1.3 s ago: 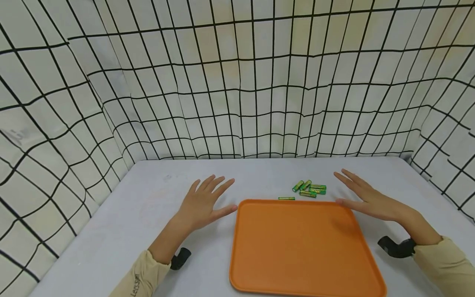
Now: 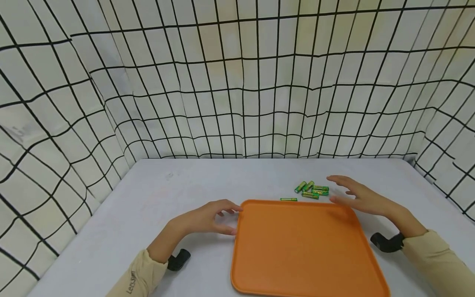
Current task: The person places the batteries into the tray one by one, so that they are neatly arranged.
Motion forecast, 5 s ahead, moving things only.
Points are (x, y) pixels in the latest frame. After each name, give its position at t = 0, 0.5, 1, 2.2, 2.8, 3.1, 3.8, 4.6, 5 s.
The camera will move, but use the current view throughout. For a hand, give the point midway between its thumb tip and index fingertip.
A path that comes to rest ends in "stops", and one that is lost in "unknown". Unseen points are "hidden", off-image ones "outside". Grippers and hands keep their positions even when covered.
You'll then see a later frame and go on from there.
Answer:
right hand: (319, 188) (319, 187) (318, 188) (314, 190) (314, 189) (316, 190) (318, 189) (315, 192) (310, 196)

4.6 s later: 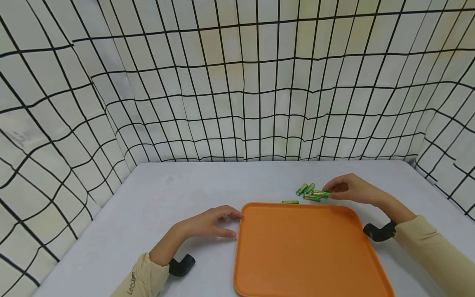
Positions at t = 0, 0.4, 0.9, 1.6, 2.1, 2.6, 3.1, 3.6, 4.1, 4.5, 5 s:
green and gold battery: (322, 193) (317, 195) (310, 202) (297, 208) (285, 210) (275, 215) (262, 219) (255, 223) (251, 224) stops
right hand: (317, 194) (311, 198) (305, 203) (293, 209) (282, 211) (272, 216) (259, 219) (252, 224) (248, 224) (247, 226) (245, 227)

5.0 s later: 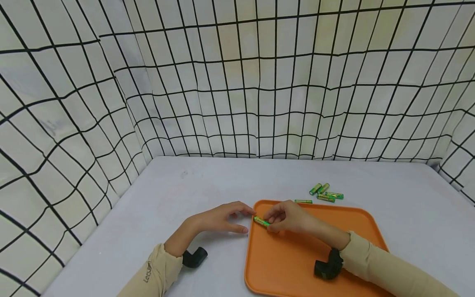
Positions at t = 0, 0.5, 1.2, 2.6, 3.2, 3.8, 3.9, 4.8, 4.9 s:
right hand: (257, 224) (253, 228) (255, 226) (286, 207) (305, 199) (316, 195) (317, 196) (323, 192) (323, 192)

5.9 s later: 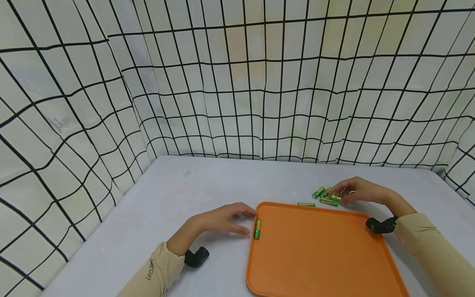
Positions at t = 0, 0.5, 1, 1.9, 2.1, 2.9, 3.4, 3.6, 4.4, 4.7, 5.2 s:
green and gold battery: (335, 197) (336, 198) (336, 198) (337, 195) (337, 194) (331, 197) (324, 203) (319, 206) (300, 216) (292, 218) (283, 218)
right hand: (324, 197) (324, 198) (324, 198) (326, 196) (326, 195) (320, 194) (312, 201) (308, 203) (289, 213) (280, 215) (271, 214)

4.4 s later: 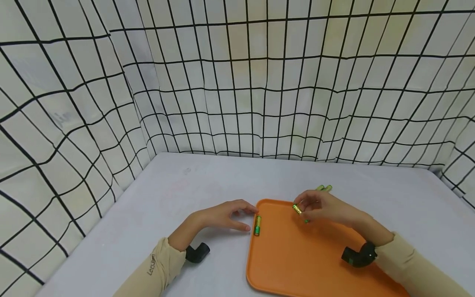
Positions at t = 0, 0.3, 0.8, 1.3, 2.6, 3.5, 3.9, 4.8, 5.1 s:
green and gold battery: (300, 213) (292, 215) (283, 215) (274, 220) (264, 226) stops
right hand: (289, 210) (280, 212) (271, 211) (263, 215) (254, 225) (260, 222) (272, 219) (295, 211) (303, 203)

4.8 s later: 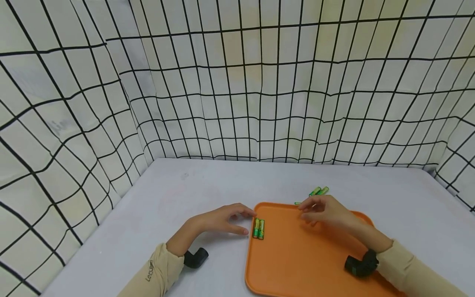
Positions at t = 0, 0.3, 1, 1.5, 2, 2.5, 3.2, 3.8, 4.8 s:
green and gold battery: (325, 200) (325, 200) (325, 200) (325, 200) (325, 203) (325, 201) (317, 196) (309, 199) (288, 214)
right hand: (292, 213) (300, 205) (311, 198) (313, 199) (312, 203) (314, 201) (308, 195) (300, 198) (278, 213)

